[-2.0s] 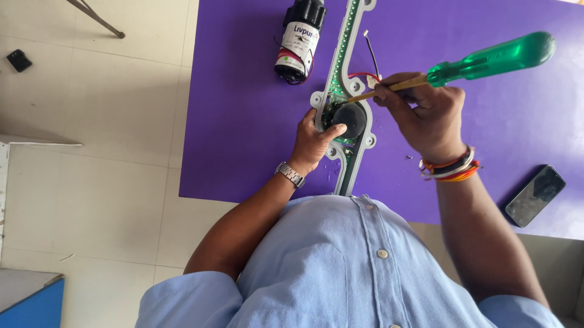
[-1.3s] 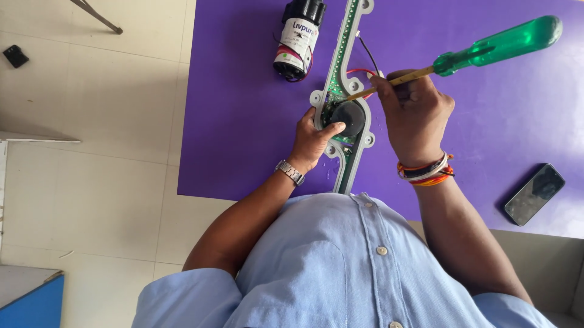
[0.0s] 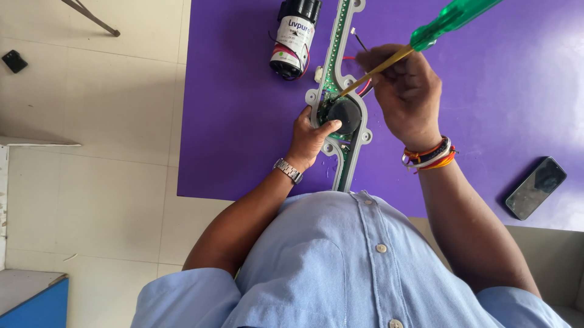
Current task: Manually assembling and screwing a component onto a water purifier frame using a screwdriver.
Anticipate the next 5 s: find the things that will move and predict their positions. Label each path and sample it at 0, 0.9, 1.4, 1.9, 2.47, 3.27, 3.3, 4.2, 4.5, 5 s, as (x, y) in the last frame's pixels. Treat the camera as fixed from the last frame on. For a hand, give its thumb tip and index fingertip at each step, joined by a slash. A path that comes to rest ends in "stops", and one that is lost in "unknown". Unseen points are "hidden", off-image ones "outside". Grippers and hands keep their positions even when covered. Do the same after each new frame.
green-handled screwdriver: (420, 40) (541, 51) (483, 92) (453, 104) stops
round black cap: (344, 116) (342, 116) (341, 116) (340, 117) (341, 116) (338, 114) (338, 114) (346, 102) (352, 105) (354, 104)
small green circuit board: (329, 107) (327, 107) (326, 105) (325, 107) (324, 108) (335, 132) (335, 132) (342, 115) (349, 117) (353, 118)
left hand: (339, 123)/(332, 111) (338, 122)/(330, 110) (335, 122)/(328, 110) (334, 122)/(327, 111) (336, 122)/(328, 108) (319, 110)/(326, 104) (319, 110)/(326, 105) (330, 125)/(313, 90) (341, 121)/(356, 98) (340, 121)/(355, 97)
right hand: (371, 75)/(378, 52) (541, 34)/(553, 14) (469, 85)/(467, 86) (446, 103)/(450, 104) (349, 146)/(339, 104) (347, 149)/(335, 108) (346, 149)/(335, 107) (359, 128)/(348, 89) (360, 128)/(358, 75) (363, 133)/(376, 93)

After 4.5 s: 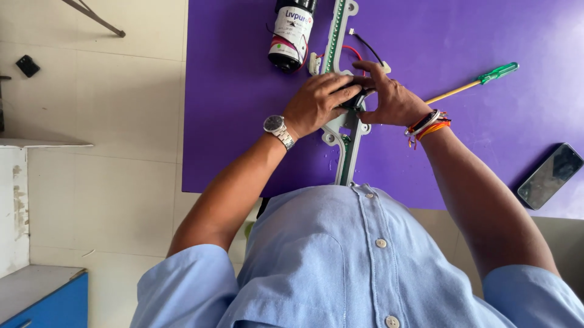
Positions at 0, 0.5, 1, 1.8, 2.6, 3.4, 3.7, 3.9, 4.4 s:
long gray plastic frame with LED strips: (331, 70) (331, 70) (332, 83) (329, 72) stops
round black cap: (353, 95) (356, 93) (348, 105) (349, 92) stops
small green circuit board: (351, 108) (355, 108) (352, 124) (351, 103) (351, 113) stops
left hand: (343, 111)/(357, 87) (342, 112)/(356, 87) (336, 124)/(346, 112) (338, 106)/(347, 82) (339, 114)/(349, 95) (335, 111)/(349, 99) stops
right hand: (363, 118)/(358, 64) (366, 123)/(378, 81) (362, 129)/(369, 104) (352, 143)/(351, 137) (354, 126)/(360, 120) stops

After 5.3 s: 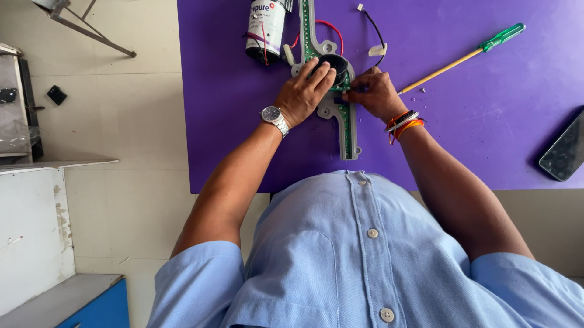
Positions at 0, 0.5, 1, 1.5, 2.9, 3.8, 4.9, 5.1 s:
small green circuit board: (339, 86) (340, 85) (341, 86) (343, 85) (342, 81) (342, 84) (326, 89) (329, 92)
left hand: (318, 81)/(333, 68) (318, 81)/(333, 68) (322, 81)/(335, 68) (323, 81)/(335, 70) (323, 77)/(333, 66) (323, 79)/(333, 69) (326, 96)/(299, 73) (316, 84)/(310, 90)
right hand: (344, 99)/(350, 88) (345, 99)/(351, 88) (346, 96)/(351, 89) (346, 97)/(351, 88) (347, 93)/(357, 73) (342, 98)/(349, 67) (338, 69)/(344, 73) (337, 71)/(344, 75)

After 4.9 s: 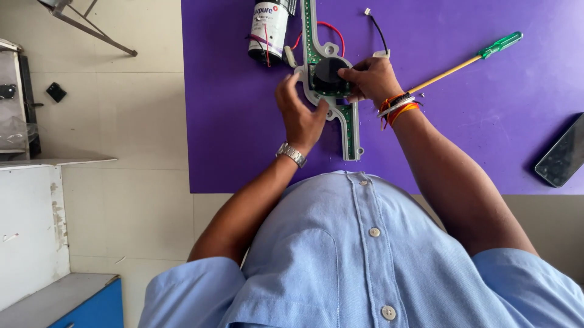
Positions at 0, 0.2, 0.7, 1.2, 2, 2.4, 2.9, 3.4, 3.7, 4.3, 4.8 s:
long gray plastic frame with LED strips: (313, 55) (315, 56) (314, 60) (310, 65) (314, 72) (319, 72) (317, 72) (318, 72) (311, 75) (304, 74) (300, 67)
round black cap: (330, 73) (331, 74) (330, 80) (323, 93) (326, 106) (330, 108) (331, 110) (334, 105) (329, 104) (325, 104) (315, 93)
small green circuit board: (330, 90) (333, 92) (335, 100) (327, 109) (328, 88) (330, 89) (328, 89) (329, 89) (326, 92) (322, 88) (334, 101)
left hand: (330, 97)/(304, 73) (321, 85)/(314, 91) (327, 84)/(328, 86) (319, 92)/(320, 83) (325, 105)/(321, 92) (331, 110)/(330, 98) (329, 111)/(327, 97) (311, 98)/(326, 93) (296, 97)/(323, 94) (312, 105)/(320, 93) (314, 91)/(317, 83)
right hand: (342, 71)/(348, 75) (342, 72)/(348, 76) (343, 81)/(348, 78) (335, 101)/(353, 88) (341, 112)/(375, 75) (347, 112)/(354, 94) (346, 114)/(354, 93) (327, 128)/(352, 88) (328, 128)/(347, 92) (326, 131)/(340, 94) (348, 95)/(348, 88)

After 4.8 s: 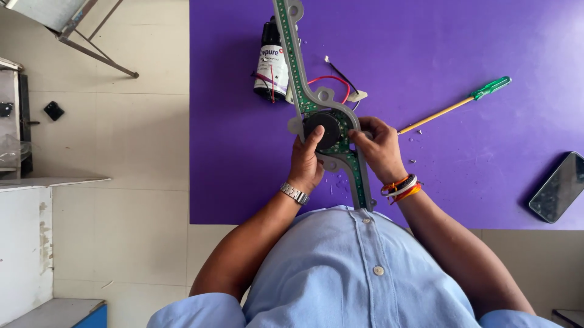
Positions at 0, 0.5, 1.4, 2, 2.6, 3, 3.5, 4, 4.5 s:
long gray plastic frame with LED strips: (307, 104) (314, 107) (309, 108) (306, 94) (315, 100) (316, 100) (316, 95) stops
round black cap: (321, 131) (332, 137) (389, 122) (411, 106) stops
small green circuit board: (339, 138) (347, 137) (328, 136) (323, 122) (330, 130) (333, 130) (331, 123) stops
left hand: (320, 128)/(323, 120) (330, 138)/(329, 126) (292, 126)/(318, 119) (292, 110)/(298, 106) (298, 117)/(317, 114) (305, 119)/(320, 127) (305, 109)/(312, 134) (313, 119)/(319, 131) (318, 128)/(315, 137)
right hand: (352, 132)/(352, 125) (355, 129)/(357, 128) (379, 143)/(421, 97) (397, 119)/(433, 86) (345, 156)/(356, 129) (347, 156)/(355, 131) (343, 151)/(348, 130) (345, 151)/(351, 132) (360, 121)/(356, 120)

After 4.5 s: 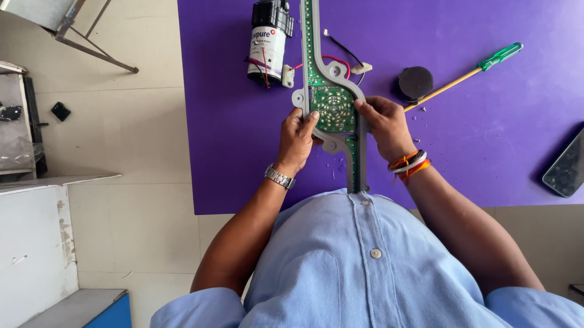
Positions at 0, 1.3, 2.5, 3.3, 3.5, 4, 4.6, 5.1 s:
long gray plastic frame with LED strips: (316, 78) (326, 80) (320, 88) (320, 87) (322, 89) (322, 88) (322, 90) (317, 88)
round black cap: (415, 83) (415, 83) (404, 75) (328, 121) (329, 121) (328, 121) (326, 117) (323, 116)
small green circuit board: (333, 108) (341, 111) (329, 117) (322, 103) (322, 104) (322, 104) (328, 121) (333, 136)
left hand: (316, 113)/(314, 123) (325, 124)/(322, 124) (314, 128)/(306, 132) stops
right hand: (358, 103)/(355, 103) (359, 113)/(362, 108) (393, 100)/(415, 55) (325, 143)/(339, 99) (329, 145)/(337, 97) (331, 146)/(334, 100) (337, 134)/(312, 117) (341, 134)/(314, 104)

